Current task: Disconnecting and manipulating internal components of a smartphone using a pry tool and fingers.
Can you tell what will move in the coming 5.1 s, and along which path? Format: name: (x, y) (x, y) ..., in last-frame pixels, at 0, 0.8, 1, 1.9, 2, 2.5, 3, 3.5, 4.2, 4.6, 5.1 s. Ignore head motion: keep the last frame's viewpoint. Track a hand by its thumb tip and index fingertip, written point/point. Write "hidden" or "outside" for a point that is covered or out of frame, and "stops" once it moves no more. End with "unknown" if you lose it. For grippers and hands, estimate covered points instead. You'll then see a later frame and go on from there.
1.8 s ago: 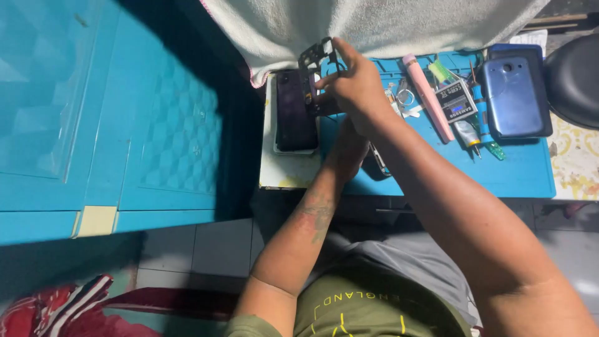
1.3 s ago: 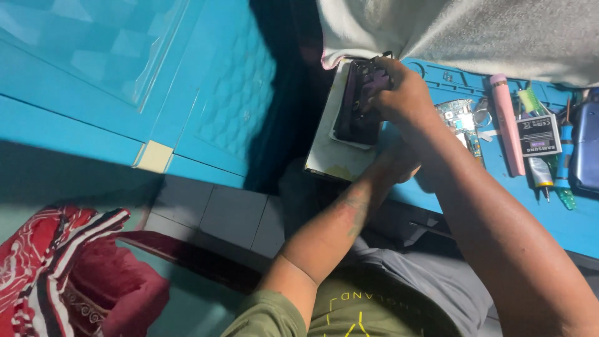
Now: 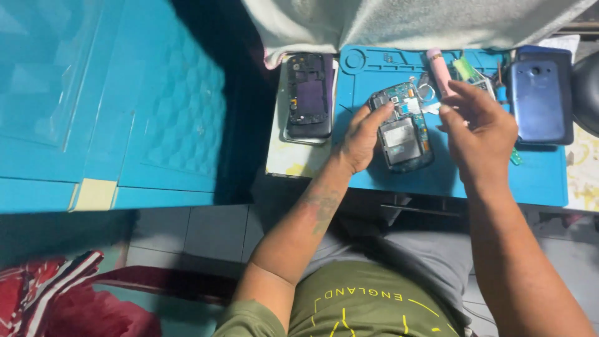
opened smartphone with exposed circuit board: (402, 127) (405, 129) (404, 131) (408, 148) (409, 148) (408, 142) (414, 145) (418, 141) (417, 134) (412, 131) (410, 132)
left hand: (392, 105)/(398, 104) (381, 110)/(385, 103) (380, 114)/(382, 101) (394, 128)/(390, 114) (395, 126)/(388, 113) (404, 145)/(395, 116) (397, 166)/(402, 125) (399, 161)/(400, 126) (399, 154)/(400, 116) (392, 130)/(394, 114) (384, 113)/(389, 108)
right hand: (445, 109)/(450, 84) (431, 140)/(434, 118) (429, 139)/(430, 120) (436, 149)/(432, 134) (439, 145)/(434, 130) (432, 140)/(430, 120) (434, 146)/(433, 126) (429, 158)/(430, 135) (430, 142)/(436, 124) (433, 134)/(437, 122) (426, 125)/(430, 116)

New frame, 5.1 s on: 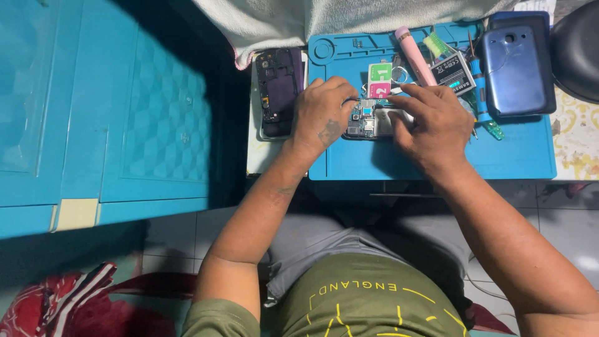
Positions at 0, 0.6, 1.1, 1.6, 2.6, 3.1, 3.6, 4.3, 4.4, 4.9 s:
left hand: (352, 103)/(356, 97) (353, 104)/(355, 97) (354, 102)/(351, 104) (354, 96)/(350, 101) (355, 99)/(352, 101) (353, 91)/(349, 100) (358, 100)/(352, 101) (349, 102)/(347, 100) (346, 103)/(346, 101) (357, 103)/(352, 101)
right hand: (391, 112)/(394, 101) (382, 103)/(385, 102) (377, 109)/(382, 110) (375, 109)/(381, 108) (376, 110)/(379, 108) (374, 113)/(373, 109) (372, 110)/(374, 108) (375, 110)/(368, 105) (375, 110)/(368, 105) (371, 112)/(373, 109)

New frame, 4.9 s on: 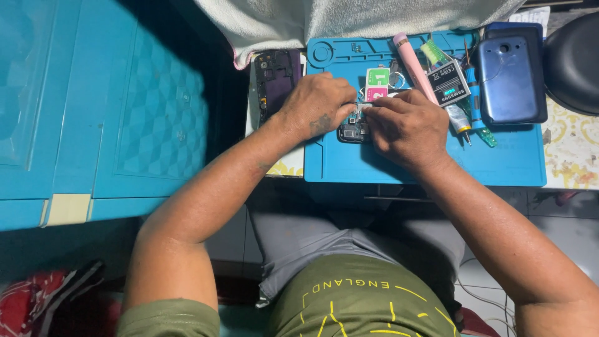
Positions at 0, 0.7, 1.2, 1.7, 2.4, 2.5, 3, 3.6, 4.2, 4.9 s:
left hand: (354, 105)/(350, 103) (356, 104)/(358, 93) (374, 124)/(373, 111) (381, 130)/(380, 109) (381, 134)/(381, 106) (381, 133)/(381, 106) (380, 134)/(382, 106) (378, 127)/(378, 99) (357, 120)/(359, 77) (374, 125)/(382, 106)
right hand: (368, 115)/(370, 112) (371, 114)/(374, 112) (408, 94)/(401, 88) (406, 93)/(403, 91) (404, 104)/(398, 94) (402, 104)/(398, 96) (395, 100)/(394, 104) stops

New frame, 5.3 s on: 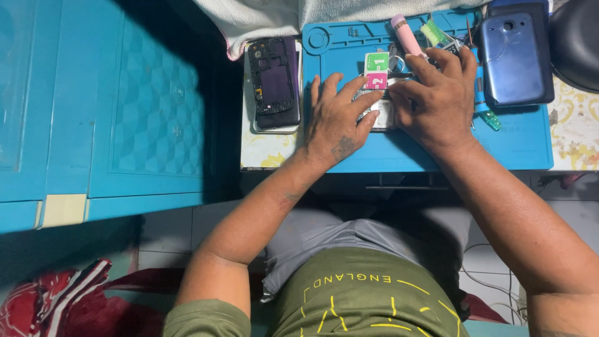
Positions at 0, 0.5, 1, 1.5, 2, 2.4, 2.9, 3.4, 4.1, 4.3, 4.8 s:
metal tweezers: hidden hidden hidden hidden hidden (398, 78) (397, 77) (405, 72) (408, 52) (394, 46) (402, 47)
left hand: (374, 114)/(381, 94) (374, 114)/(380, 94) (375, 113)/(381, 94) (375, 111)/(380, 86) (373, 111)/(374, 91) (374, 109)/(374, 85) (373, 108)/(373, 86) (374, 108)/(374, 86) (375, 108)/(377, 77) stops
right hand: (393, 85)/(396, 90) (391, 87)/(394, 88) (387, 85)/(392, 85) (596, 17)/outside (446, 62)/(440, 43) (405, 80)/(408, 68) (409, 83)/(410, 74) (427, 80)/(421, 72) (408, 55)/(419, 44) (407, 54)/(408, 53) (412, 55)/(399, 15)

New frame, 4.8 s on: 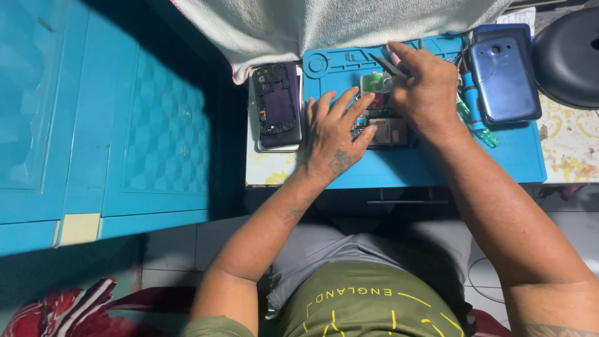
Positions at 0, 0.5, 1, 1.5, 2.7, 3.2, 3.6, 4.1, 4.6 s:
metal tweezers: (396, 70) (390, 81) (386, 92) (384, 107) (392, 115) (391, 121) (394, 118) (400, 116) (395, 126)
left hand: (373, 130)/(372, 96) (369, 127)/(368, 90) (369, 120)/(362, 81) (363, 114)/(366, 98) (365, 114)/(362, 115) (365, 118)/(365, 118) (375, 124)/(373, 113) (379, 135)/(382, 112) (378, 129)/(377, 125)
right hand: (406, 77)/(392, 42) (403, 85)/(399, 26) (397, 97)/(401, 24) (385, 110)/(389, 44) (397, 114)/(391, 92) (394, 123)/(389, 117) (399, 122)/(395, 120) (408, 113)/(406, 120) (385, 125)/(392, 133)

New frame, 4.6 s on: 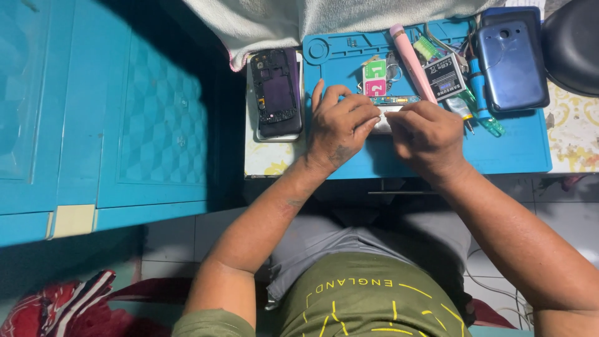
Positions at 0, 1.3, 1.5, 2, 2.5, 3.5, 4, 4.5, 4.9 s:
right hand: (387, 113)/(394, 122) (404, 102)/(403, 114) (405, 101)/(405, 113) (405, 102)/(404, 111) (402, 102)/(403, 112) (404, 98)/(405, 111) stops

